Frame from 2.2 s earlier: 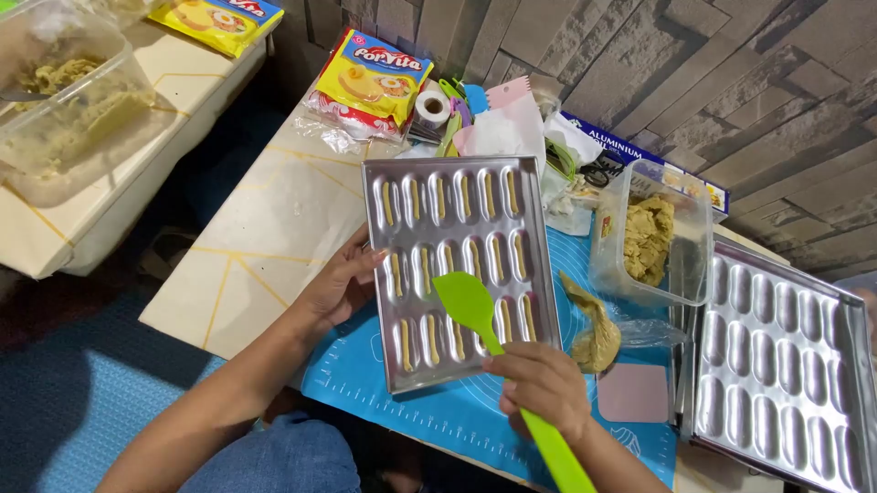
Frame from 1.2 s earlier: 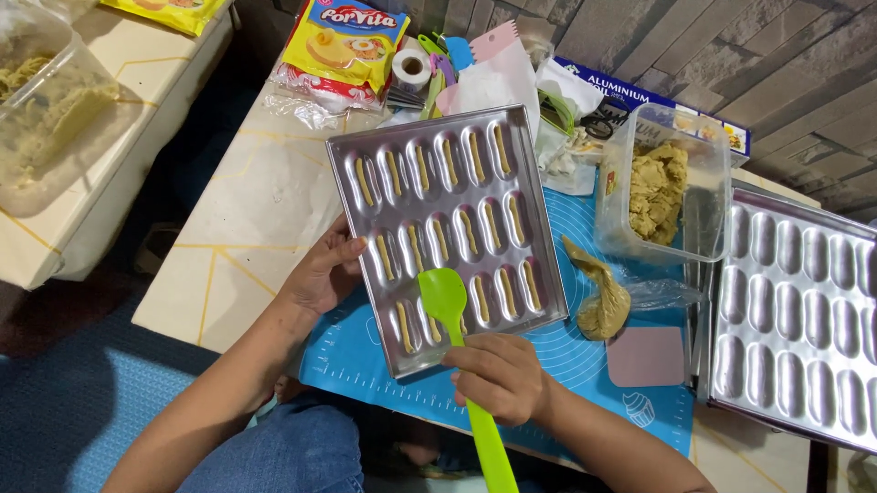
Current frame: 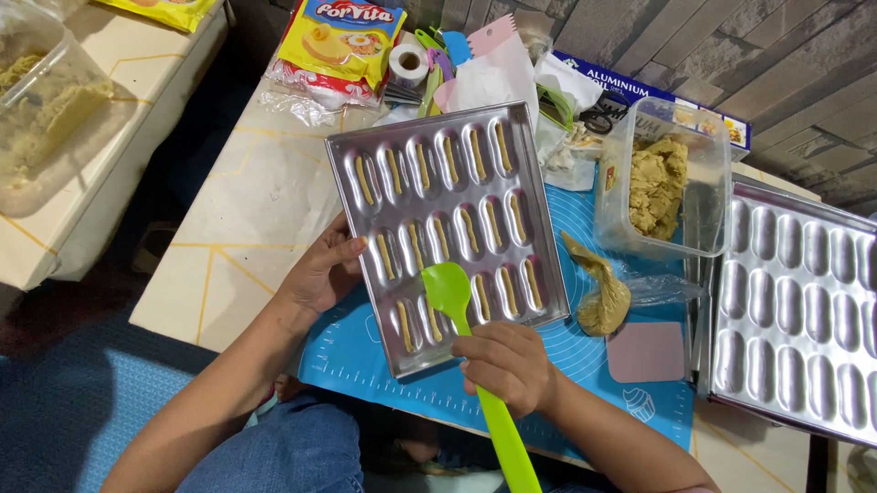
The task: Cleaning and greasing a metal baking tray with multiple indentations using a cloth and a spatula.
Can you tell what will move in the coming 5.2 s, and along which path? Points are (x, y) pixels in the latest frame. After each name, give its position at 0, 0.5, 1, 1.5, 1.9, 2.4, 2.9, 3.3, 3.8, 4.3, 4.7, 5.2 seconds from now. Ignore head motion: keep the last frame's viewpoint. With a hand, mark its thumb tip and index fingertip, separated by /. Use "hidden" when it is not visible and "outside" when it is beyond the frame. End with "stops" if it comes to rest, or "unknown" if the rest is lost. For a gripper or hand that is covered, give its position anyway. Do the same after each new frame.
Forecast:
green silicone spatula: (486, 389) (518, 384) (544, 326) (545, 300) (593, 290) (599, 330) (575, 330) (583, 325) (587, 322) (582, 324) (629, 270) (620, 238)
right hand: (460, 383)/(467, 369) (492, 373)/(493, 371) (507, 327)/(515, 312) (521, 307)/(522, 287) (574, 299)/(564, 277) (583, 334)/(558, 294) (551, 364)/(534, 310) (564, 346)/(544, 308) (566, 343)/(546, 303) (561, 348)/(542, 305) (588, 279)/(566, 249) (573, 245)/(567, 218)

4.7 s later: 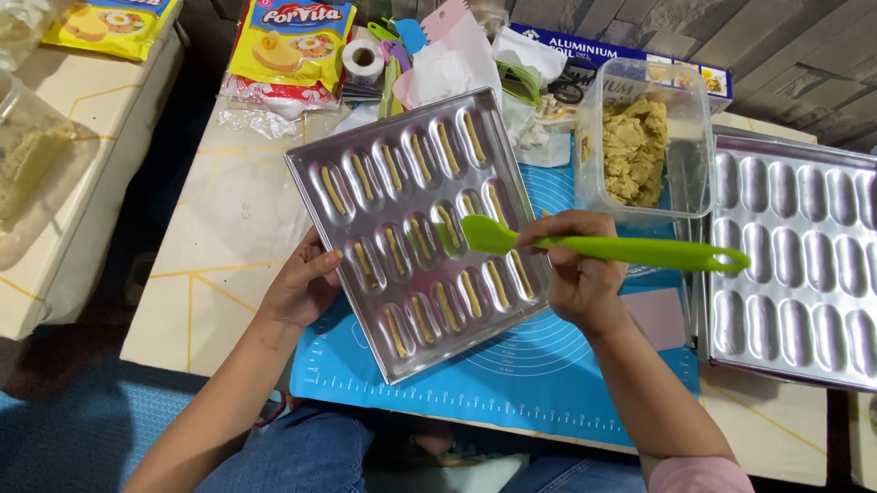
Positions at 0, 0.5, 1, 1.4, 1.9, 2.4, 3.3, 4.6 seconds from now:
green silicone spatula: (596, 246) (586, 213) (579, 213) (582, 215) (614, 220) (600, 203) (693, 300) (619, 292)
right hand: (553, 261)/(533, 231) (536, 227)/(532, 199) (535, 223)/(529, 195) (536, 223)/(531, 193) (566, 225)/(559, 188) (559, 215)/(549, 188) (668, 293)/(667, 276) (589, 305)/(578, 292)

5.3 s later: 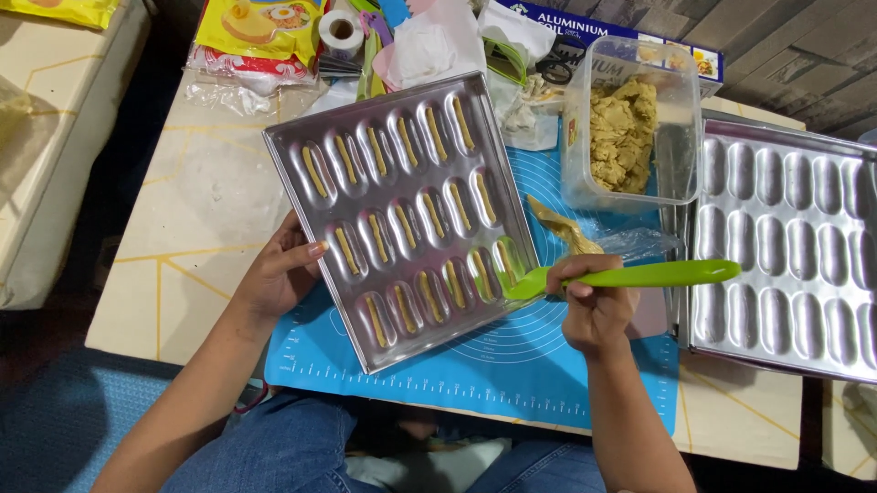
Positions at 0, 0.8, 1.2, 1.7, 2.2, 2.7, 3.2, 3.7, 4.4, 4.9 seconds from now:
green silicone spatula: (617, 278) (657, 289) (657, 295) (644, 286) (560, 271) (555, 267) (555, 264) (582, 268) (587, 316) (559, 358)
right hand: (577, 285)/(563, 270) (620, 292)/(589, 263) (618, 295)/(587, 268) (607, 287)/(582, 263) (552, 274)/(537, 278) (551, 265)/(532, 270) (554, 260)/(535, 267) (587, 257)/(569, 261) (566, 304)/(550, 306) (526, 345)/(523, 338)

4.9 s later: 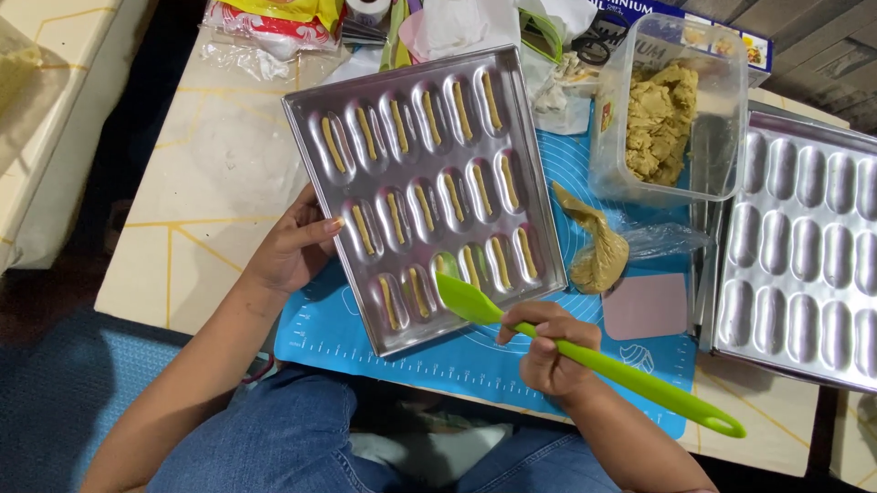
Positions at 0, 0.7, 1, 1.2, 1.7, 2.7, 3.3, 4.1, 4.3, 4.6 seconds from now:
green silicone spatula: (581, 355) (564, 299) (557, 295) (585, 296) (550, 380) (549, 329) (532, 311) (535, 337) (526, 343) (526, 338)
right hand: (547, 339)/(543, 331) (552, 310)/(527, 305) (542, 306)/(517, 301) (580, 299)/(561, 291) (509, 375)/(506, 355) (530, 336)/(508, 329) (522, 313)/(498, 319) (527, 330)/(508, 336) (512, 340)/(493, 348) (513, 340)/(495, 344)

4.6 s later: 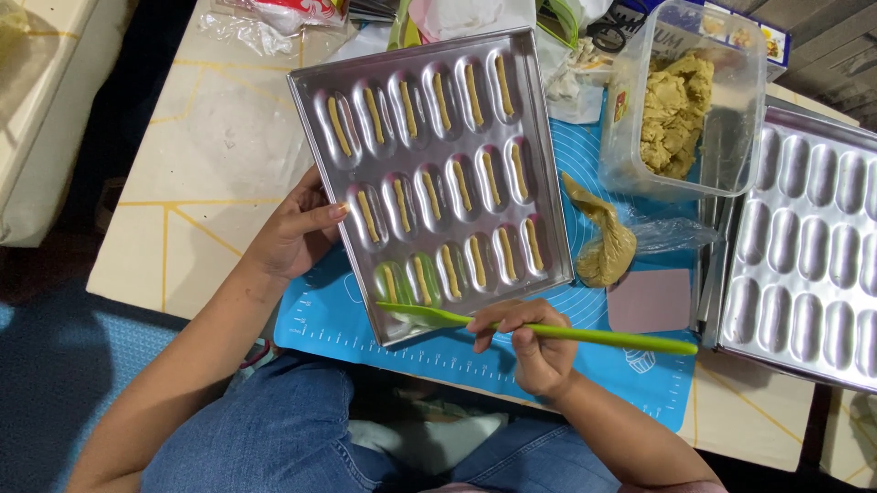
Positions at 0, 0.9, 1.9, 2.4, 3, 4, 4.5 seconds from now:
metal baking tray with dough strips: (430, 185) (435, 189) (443, 213) stops
green silicone spatula: (534, 329) (566, 265) (721, 255) (628, 281) (619, 278) (613, 281) (607, 288)
right hand: (522, 330)/(502, 333) (589, 257)/(559, 262) (727, 261)/(712, 245) (615, 272)/(602, 266) (603, 268)/(590, 260) (596, 270)/(583, 259) (592, 282)/(576, 270)

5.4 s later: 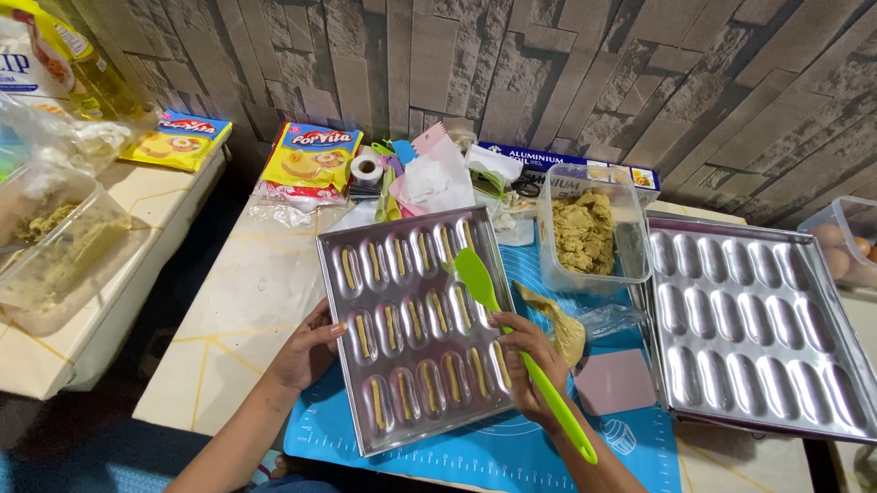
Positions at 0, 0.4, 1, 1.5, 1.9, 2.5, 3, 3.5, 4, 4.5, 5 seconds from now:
metal baking tray with dough strips: (418, 325) (418, 325) (419, 324) (420, 324) (372, 316) (262, 281) (265, 274) (269, 271) (261, 275) stops
green silicone spatula: (525, 353) (522, 352) (524, 355) (528, 351) (612, 339) (490, 361) (482, 355) stops
left hand: (341, 327)/(352, 291) (342, 327)/(353, 291) (341, 326)/(350, 290) (342, 325)/(354, 291) (285, 295)/(285, 272) (178, 252)/(179, 230) (187, 235)/(192, 220) (197, 234)/(201, 215) (403, 283)/(408, 262) (447, 322)/(451, 297) (443, 322)/(445, 293)
right hand: (512, 350)/(500, 342) (510, 351)/(499, 341) (513, 354)/(502, 343) (516, 345)/(506, 338) (599, 326)/(597, 321) (476, 363)/(466, 354) (468, 367)/(456, 355) (460, 367)/(449, 355) (478, 372)/(457, 346) stops

